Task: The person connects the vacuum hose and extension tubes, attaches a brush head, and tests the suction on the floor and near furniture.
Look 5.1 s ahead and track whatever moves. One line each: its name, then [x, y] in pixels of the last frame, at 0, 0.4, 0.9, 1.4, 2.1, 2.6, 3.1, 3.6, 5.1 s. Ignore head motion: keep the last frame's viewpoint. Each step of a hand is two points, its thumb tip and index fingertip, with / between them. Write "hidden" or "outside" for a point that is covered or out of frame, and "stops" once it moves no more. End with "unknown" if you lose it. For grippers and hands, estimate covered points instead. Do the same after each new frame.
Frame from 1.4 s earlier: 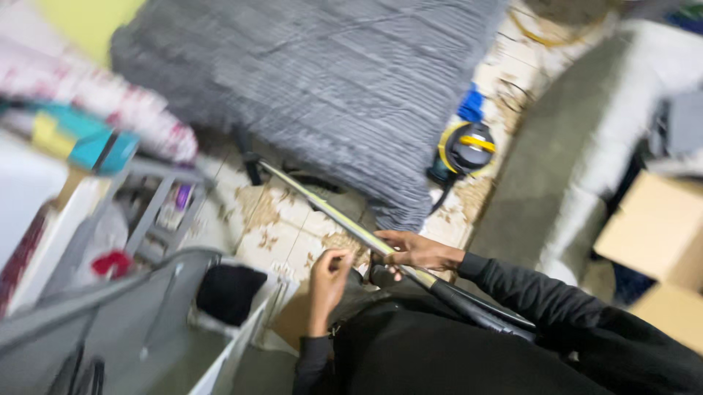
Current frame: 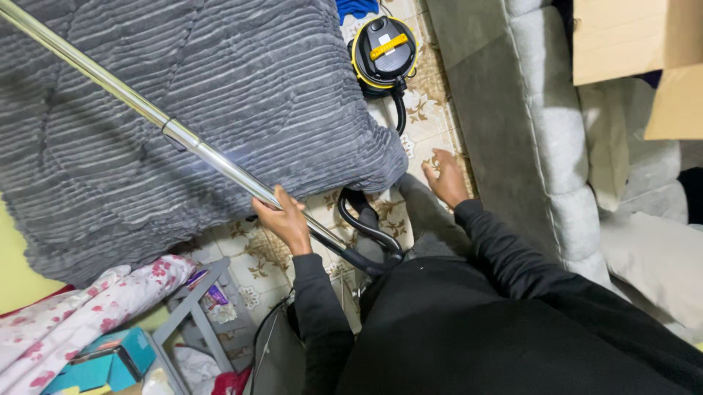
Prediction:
chrome vacuum wand with black hose: [176, 132] [229, 94] [278, 89] [280, 84] [336, 127] [332, 218] [313, 267] [301, 296] [297, 266]
long narrow black floor nozzle: hidden hidden hidden hidden hidden [470, 82] [431, 121] [369, 176] [380, 256]
left hand: [279, 186]/[270, 190] [320, 144]/[313, 152] [350, 129]/[341, 133] [332, 142]/[321, 147] [320, 219]/[309, 210] [289, 276]/[280, 258] [403, 240]/[379, 210] [354, 238]/[343, 236] [352, 272]/[351, 260]
right hand: [424, 165]/[434, 150] [396, 81]/[409, 59] [366, 46]/[378, 23] [376, 50]/[384, 33] [365, 54]/[330, 62] [329, 218]/[320, 224] [327, 232]/[324, 226] [369, 229]/[362, 215] [437, 320]/[411, 276]

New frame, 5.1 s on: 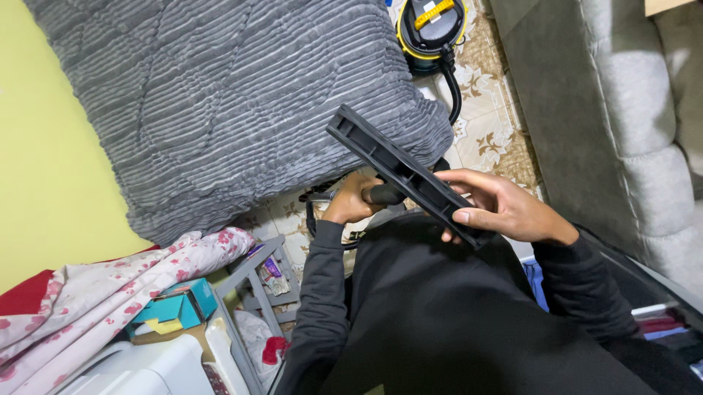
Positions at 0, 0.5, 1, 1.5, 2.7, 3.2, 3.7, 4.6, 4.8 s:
chrome vacuum wand with black hose: [332, 195] [340, 195] [376, 197] [355, 196] [365, 202] [374, 198] [378, 199] [392, 194] [388, 194]
long narrow black floor nozzle: [406, 176] [423, 168] [424, 169] [481, 122] [506, 122] [526, 113] [548, 117] outside [647, 89]
left hand: [383, 204]/[383, 194] [392, 203]/[385, 197] [401, 199]/[393, 173] [435, 178]/[419, 150] [460, 181]/[451, 158] [467, 175]/[458, 150] [480, 173]/[470, 148] [481, 195]/[475, 167] [471, 192]/[459, 173]
right hand: [456, 217]/[432, 181] [421, 206]/[406, 154] [422, 197]/[419, 161] [430, 167]/[437, 129] [478, 144]/[472, 157] [519, 168]/[479, 127] [519, 154]/[504, 126] outside [654, 96]/[634, 118]

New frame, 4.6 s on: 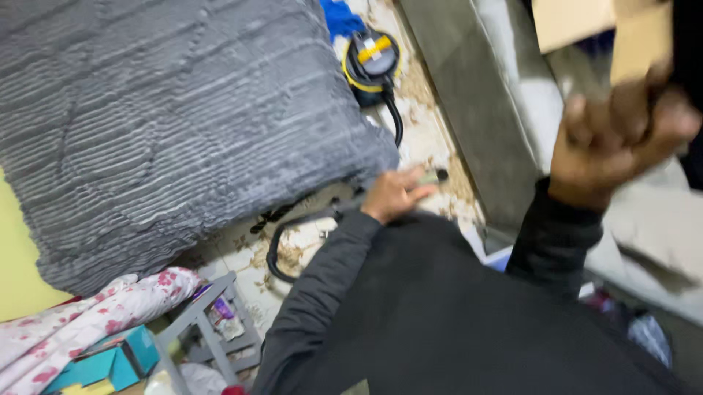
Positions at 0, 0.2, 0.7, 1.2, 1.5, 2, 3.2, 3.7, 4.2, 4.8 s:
chrome vacuum wand with black hose: [355, 203] [352, 203] [345, 217] [320, 226] [336, 227] [353, 212] [347, 210] [352, 206] stops
long narrow black floor nozzle: [683, 77] [554, 89] [425, 137] [393, 166] [403, 160] [433, 140] [456, 143] [459, 144] [456, 148] [504, 142]
left hand: [436, 196]/[428, 172] [428, 193]/[415, 178] [390, 213]/[370, 218] [361, 220]/[348, 230] [365, 210]/[359, 220] [392, 205]/[382, 215] [395, 187]/[387, 198] [406, 174]/[397, 180] [405, 162]/[398, 168] [402, 176]/[399, 166]
right hand: [683, 125]/[642, 88] [559, 94]/[548, 112] [436, 132]/[411, 145] [404, 163]/[384, 177] [424, 162]/[411, 172] [449, 151]/[413, 158] [466, 141]/[445, 152] [471, 146]/[452, 155] [460, 148]/[442, 158] [491, 162]/[456, 160]

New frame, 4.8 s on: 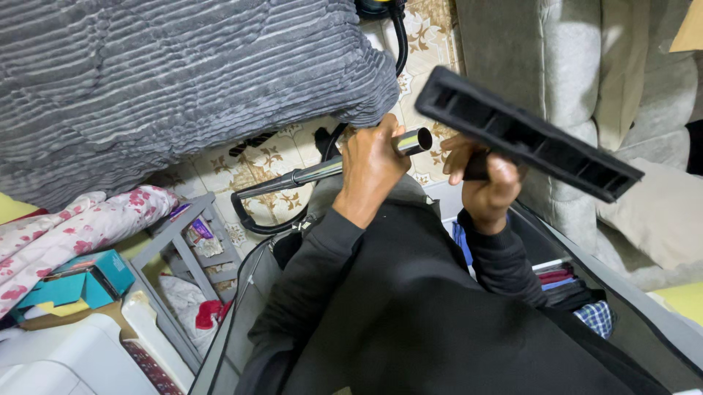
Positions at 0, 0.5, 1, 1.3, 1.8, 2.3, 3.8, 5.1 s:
chrome vacuum wand with black hose: [327, 169] [322, 170] [319, 173] [314, 178] [316, 180] [320, 182] [312, 193] [418, 194]
long narrow black floor nozzle: [527, 135] [533, 202] [498, 209] [495, 204] [512, 215] [525, 211] [378, 108] [426, 141]
left hand: [395, 143]/[393, 131] [402, 136]/[392, 139] [399, 145]/[392, 139] [405, 149]/[397, 150] [404, 164]/[401, 156] [404, 160]/[399, 151] [406, 194]/[402, 186] [427, 230]/[422, 194]
right hand: [505, 158]/[463, 143] [493, 220]/[489, 176] [480, 198]/[441, 158] [466, 194]/[434, 153] [483, 209]/[455, 172] [492, 184]/[448, 158] [381, 151]/[375, 145] [428, 178]/[413, 157]

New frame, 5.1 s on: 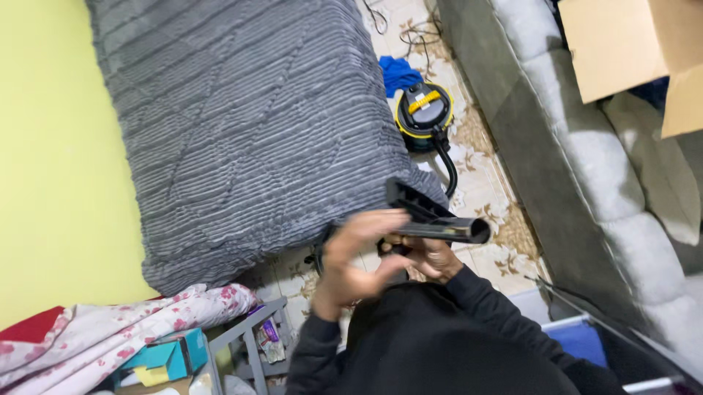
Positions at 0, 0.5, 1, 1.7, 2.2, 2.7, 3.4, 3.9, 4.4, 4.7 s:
chrome vacuum wand with black hose: [395, 227] [381, 204] [395, 197] [326, 131] [322, 144] [315, 138] [305, 141] stops
long narrow black floor nozzle: [420, 206] [442, 167] [524, 135] [412, 136] [325, 159] [357, 164] [475, 221] [648, 239] [674, 177] outside
left hand: [403, 253]/[390, 219] [363, 218]/[347, 207] [321, 228]/[324, 212] [284, 170]/[274, 168] [292, 164]/[290, 158] [292, 165]/[284, 155] [385, 173]/[387, 163] [533, 225]/[536, 211] [529, 168]/[526, 175] [579, 82]/[577, 93]
right hand: [424, 233]/[413, 220] [440, 216]/[418, 190] [525, 181]/[482, 163] [405, 153]/[398, 147] [326, 169]/[320, 176] [363, 169]/[355, 178] [463, 221]/[455, 218] [594, 245]/[593, 252] [620, 193]/[645, 196] [670, 117]/outside

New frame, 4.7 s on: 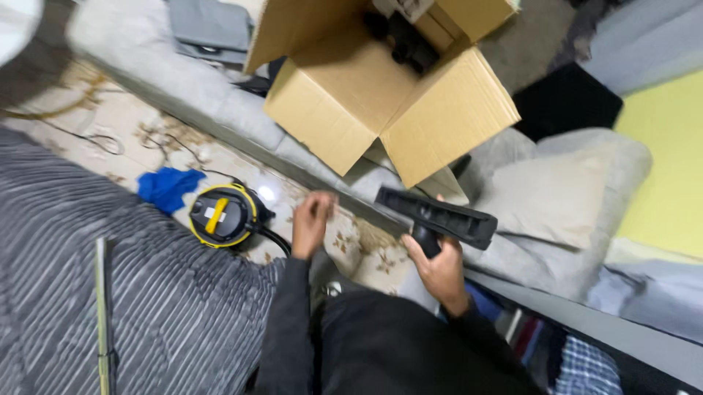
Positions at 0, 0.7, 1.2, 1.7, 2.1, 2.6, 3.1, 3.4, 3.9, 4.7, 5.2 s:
long narrow black floor nozzle: [435, 216] [399, 87] [408, 95] [379, 81] [346, 48] [355, 56] [361, 67] [361, 67] hidden hidden hidden
wide black floor brush head: [410, 44] [405, 36] [391, 35] [333, 129] [269, 183] [240, 188] [320, 244] [352, 297] [352, 334] outside outside
left hand: [326, 198]/[331, 201] [407, 39]/[394, 31] [397, 40]/[386, 44] [312, 141]/[323, 140] [262, 194]/[274, 191] [252, 199]/[262, 212] [321, 256]/[335, 262] [340, 307]/[355, 301] [344, 331]/[327, 329] outside outside
right hand: [403, 236]/[429, 208] [373, 118]/[393, 114] [384, 122]/[406, 118] [370, 110]/[399, 72] [362, 76]/[373, 47] [366, 78]/[385, 48] [372, 146]/[376, 120] [392, 211]/[389, 195] [365, 286]/[350, 284] outside outside

